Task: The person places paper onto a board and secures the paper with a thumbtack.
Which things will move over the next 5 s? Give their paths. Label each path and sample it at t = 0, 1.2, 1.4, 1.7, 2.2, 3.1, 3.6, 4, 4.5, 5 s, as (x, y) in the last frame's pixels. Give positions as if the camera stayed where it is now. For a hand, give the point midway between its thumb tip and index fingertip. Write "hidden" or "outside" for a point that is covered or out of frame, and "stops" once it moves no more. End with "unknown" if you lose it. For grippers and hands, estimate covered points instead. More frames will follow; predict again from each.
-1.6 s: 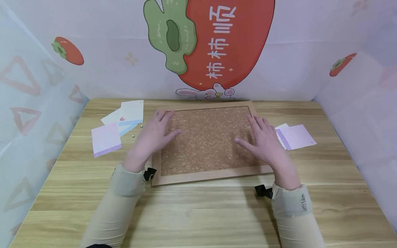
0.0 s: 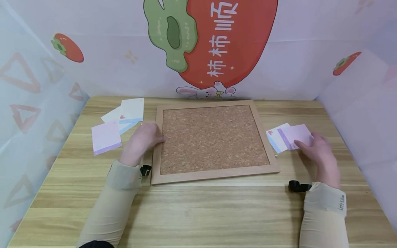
pink note paper with purple border: (295, 136) (294, 135) (295, 134) (295, 132) (299, 126) (291, 118) (272, 122) (258, 131) (252, 138) (251, 142)
left hand: (157, 141) (157, 141) (157, 141) (157, 141) (157, 141) (157, 139) (157, 137) (157, 135) stops
right hand: (304, 136) (302, 142) (302, 141) (303, 137) (307, 130) (300, 123) (282, 127) (269, 134) (261, 140) (259, 140)

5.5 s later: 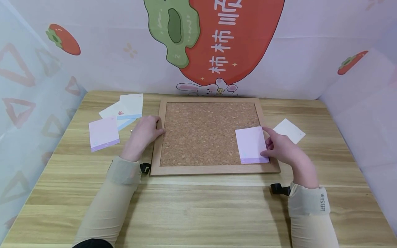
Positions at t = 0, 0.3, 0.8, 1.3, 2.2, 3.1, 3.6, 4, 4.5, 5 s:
left hand: (159, 130) (159, 130) (158, 130) (158, 130) (156, 127) (137, 130) (137, 137) (137, 137) stops
right hand: (259, 141) (259, 140) (256, 145) (255, 148) stops

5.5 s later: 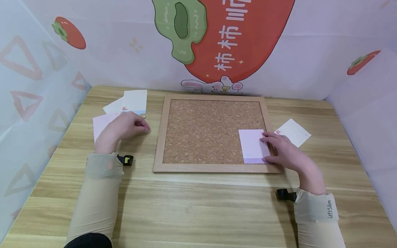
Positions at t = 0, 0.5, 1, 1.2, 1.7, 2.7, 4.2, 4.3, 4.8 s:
small metal thumbtack: (148, 131) (147, 121) (154, 122) (157, 122) (161, 121) (169, 127) (203, 134) (207, 135) (225, 138)
left hand: (143, 130) (143, 122) (150, 121) (154, 121) (158, 121) (165, 126) (200, 134) (204, 136) (222, 138)

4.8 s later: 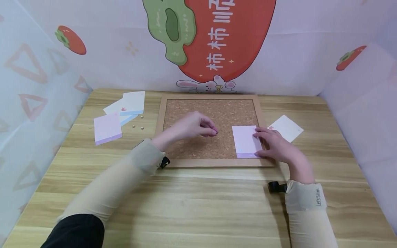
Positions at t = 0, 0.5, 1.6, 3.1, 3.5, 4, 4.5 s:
small metal thumbtack: (216, 134) (229, 136) (242, 142) stops
left hand: (214, 134) (227, 136) (240, 141) stops

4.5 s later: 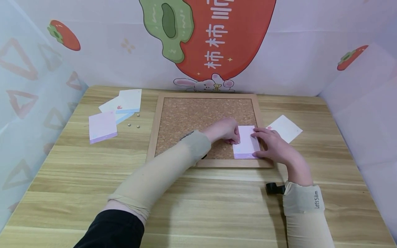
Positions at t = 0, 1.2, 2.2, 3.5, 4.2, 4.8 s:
left hand: (236, 143) (235, 143) (235, 142) (234, 144) (226, 140) (198, 134)

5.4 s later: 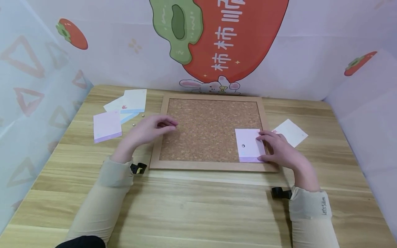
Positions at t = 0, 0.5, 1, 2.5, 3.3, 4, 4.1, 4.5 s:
pink note paper with purple border: (107, 127) (107, 127) (107, 127) (108, 124) (111, 122) (112, 116) (112, 115) (116, 107)
left hand: (173, 127) (158, 119) (135, 112) (102, 133) (106, 128) (109, 119) (108, 118) (116, 110)

